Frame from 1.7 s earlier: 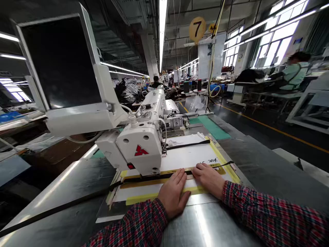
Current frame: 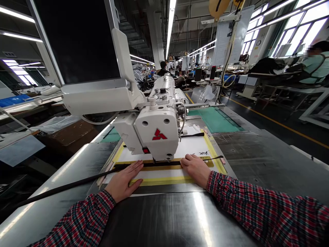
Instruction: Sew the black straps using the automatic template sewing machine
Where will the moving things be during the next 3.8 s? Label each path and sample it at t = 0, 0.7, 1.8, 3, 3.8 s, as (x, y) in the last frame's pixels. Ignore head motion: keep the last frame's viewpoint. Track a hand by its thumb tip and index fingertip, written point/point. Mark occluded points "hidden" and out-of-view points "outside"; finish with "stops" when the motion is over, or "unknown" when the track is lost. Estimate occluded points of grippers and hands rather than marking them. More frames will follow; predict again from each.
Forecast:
black strap: (167, 163) (152, 165) (158, 163) (156, 164) (142, 165)
left hand: (141, 181)/(145, 165) (137, 182)/(143, 169) (203, 178)/(196, 160) (173, 182)/(168, 162) (154, 184)/(154, 164)
right hand: (184, 168)/(184, 168) (191, 158)/(188, 159) (204, 165)/(200, 163) (206, 167)/(203, 165) (189, 168)/(188, 167)

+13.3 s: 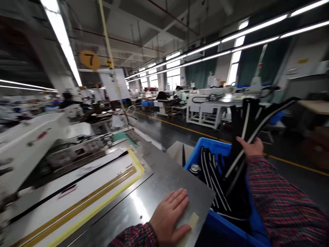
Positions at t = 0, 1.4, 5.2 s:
bunch of black straps with white stripes: (247, 137) outside outside
left hand: (193, 233)/(193, 200) outside unknown
right hand: (242, 133)/(248, 133) outside outside

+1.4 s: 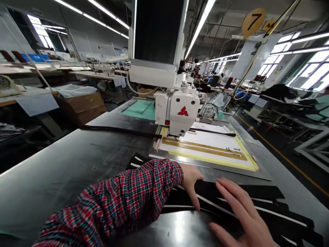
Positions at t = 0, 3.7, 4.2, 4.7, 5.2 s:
bunch of black straps with white stripes: (216, 202) (184, 176) stops
right hand: (212, 228)/(212, 192) (183, 139)/(181, 141) (182, 141)/(177, 144) (181, 143)/(176, 145) (186, 146)/(185, 147)

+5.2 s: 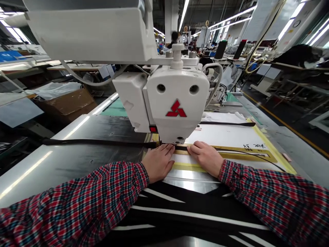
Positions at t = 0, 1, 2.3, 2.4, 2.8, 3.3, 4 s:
black strap: (213, 149) (207, 150) (190, 148) (193, 148) (196, 148) stops
left hand: (174, 161)/(174, 148) (171, 161)/(173, 149) (147, 159)/(154, 149) (163, 165)/(170, 152) (197, 163)/(197, 149) (213, 170)/(208, 148) (169, 165)/(170, 151)
right hand: (190, 153)/(188, 152) (203, 154)/(195, 151) (202, 144)/(195, 147) (207, 144)/(200, 147) (208, 154)/(204, 151) (210, 154)/(207, 152) (214, 156)/(212, 154)

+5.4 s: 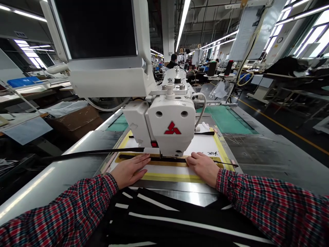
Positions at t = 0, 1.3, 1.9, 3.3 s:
black strap: (175, 159) (165, 158) (163, 158) (149, 158)
left hand: (146, 171)/(153, 159) (195, 174)/(195, 160) (209, 176)/(210, 161) (153, 175)/(158, 158)
right hand: (190, 165)/(190, 166) (211, 166)/(207, 162) (213, 166)/(209, 163) (196, 165)/(193, 163)

